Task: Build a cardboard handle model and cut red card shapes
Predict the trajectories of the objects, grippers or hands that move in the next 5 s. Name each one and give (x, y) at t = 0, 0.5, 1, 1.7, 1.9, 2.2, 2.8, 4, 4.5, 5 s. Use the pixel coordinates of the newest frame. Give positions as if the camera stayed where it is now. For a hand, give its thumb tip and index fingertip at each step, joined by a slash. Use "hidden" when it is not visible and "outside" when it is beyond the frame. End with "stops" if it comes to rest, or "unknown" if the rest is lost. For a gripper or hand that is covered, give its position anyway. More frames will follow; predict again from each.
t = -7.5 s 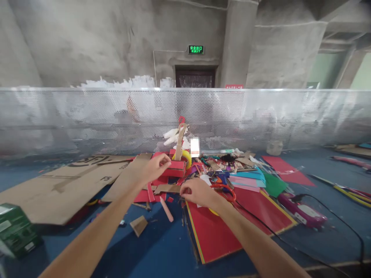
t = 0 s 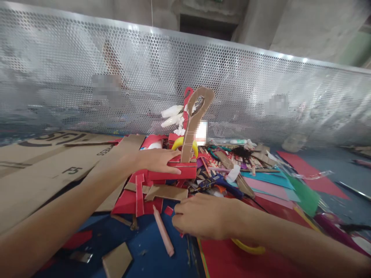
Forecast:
right hand: (186, 224)/(185, 228) (186, 232)/(183, 235) (201, 181)/(198, 182) (200, 160)/(193, 159) (201, 161)/(194, 161) (202, 162)/(195, 162) (207, 162)/(197, 161) (204, 164)/(193, 158) (202, 165)/(193, 162) (204, 165)/(195, 163)

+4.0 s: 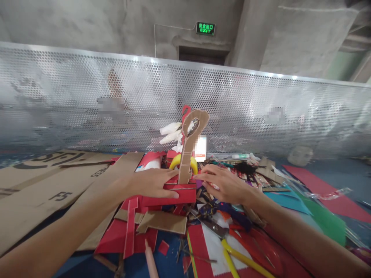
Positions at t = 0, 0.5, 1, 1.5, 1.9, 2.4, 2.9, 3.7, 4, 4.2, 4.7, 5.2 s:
red box model with brown cardboard handle: (176, 189) (176, 190) (176, 190) (176, 190) (175, 190) (174, 189) (173, 190) (191, 186) (202, 184) (197, 176) (193, 175) (191, 178)
right hand: (205, 185)/(193, 179) (203, 187)/(193, 183) (205, 186)/(195, 184) (202, 188)/(191, 183) (203, 186)/(193, 181) (208, 179)/(211, 181) (209, 175)/(213, 182) (205, 168)/(205, 168) (216, 152)/(213, 155) (218, 155)/(215, 158) (218, 158)/(214, 155) (212, 160)/(208, 155)

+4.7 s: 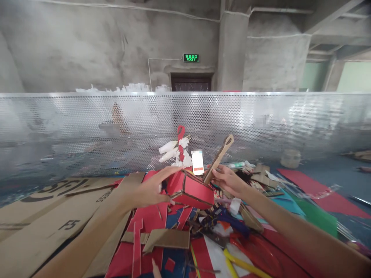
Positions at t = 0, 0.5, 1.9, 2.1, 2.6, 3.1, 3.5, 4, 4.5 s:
red box model with brown cardboard handle: (191, 188) (190, 191) (202, 164) (204, 160) (204, 161) (214, 151) (217, 147) (221, 147) (217, 158)
blue hot glue gun: (228, 219) (228, 219) (228, 219) (228, 219) (238, 223) (244, 218) (247, 207) (249, 215) (249, 215)
left hand: (179, 198)/(184, 169) (167, 207)/(175, 172) (169, 211)/(167, 214) (184, 220)/(186, 221) (238, 238)/(242, 234) (237, 225)/(248, 225) (239, 206)/(248, 209) outside/(228, 271) (212, 271)/(216, 250)
right hand: (211, 170)/(209, 168) (206, 173)/(203, 168) (224, 155)/(225, 157) (225, 154)/(227, 156) (228, 150)/(230, 151) (238, 142)/(240, 144) (243, 139)/(245, 141) (246, 138)/(247, 140) (238, 146)/(240, 148)

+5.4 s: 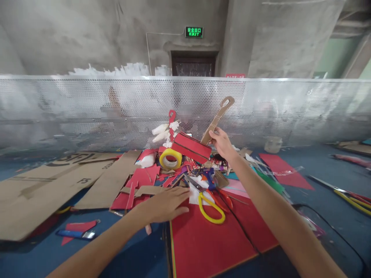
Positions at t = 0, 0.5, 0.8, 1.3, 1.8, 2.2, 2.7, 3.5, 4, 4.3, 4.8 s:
red box model with brown cardboard handle: (193, 148) (194, 148) (193, 148) (194, 149) (194, 149) (195, 149) (195, 150) (194, 150) (189, 148) (183, 154) (184, 151)
large red card sheet: (223, 227) (223, 227) (223, 227) (223, 227) (223, 227) (223, 227) (226, 226) (208, 226) (215, 226) (212, 226) (196, 225)
left hand: (187, 210)/(193, 195) (169, 199)/(171, 196) (162, 193)/(168, 189) (174, 199)/(176, 195) (175, 200)/(175, 196) (177, 199)/(176, 190) (181, 206)/(185, 197) (178, 196)/(180, 191) (182, 196)/(183, 192) (177, 199)/(180, 194) (163, 200)/(168, 188)
right hand: (209, 132)/(210, 131) (209, 131)/(210, 130) (208, 132)/(210, 131) (208, 131)/(210, 131) (208, 132)/(210, 131) (208, 133)/(210, 132) (208, 133)/(210, 132) (208, 133)/(209, 133) (203, 135)/(206, 135) (198, 143)/(201, 146) (199, 144)/(203, 147)

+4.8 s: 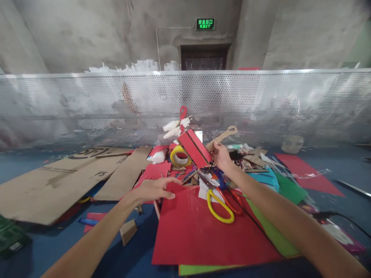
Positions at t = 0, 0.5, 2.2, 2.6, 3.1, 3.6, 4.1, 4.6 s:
red box model with brown cardboard handle: (196, 148) (198, 145) (180, 177) (159, 203) (162, 198) stops
large red card sheet: (208, 223) (188, 223) (137, 161) (156, 170) (152, 154) (136, 138) (153, 152) (155, 150)
left hand: (176, 196)/(180, 185) (165, 189)/(171, 178) (131, 116)/(129, 90) (144, 135)/(144, 124) (154, 125)/(158, 112) (154, 109)/(161, 104) (167, 118)/(175, 116) (174, 114)/(183, 111)
right hand: (212, 141)/(216, 145) (215, 137)/(218, 141) (187, 150)/(191, 150) (178, 165)/(178, 157) (186, 153)/(179, 160) (182, 155)/(175, 160) (191, 149)/(176, 159) (177, 162)/(174, 158)

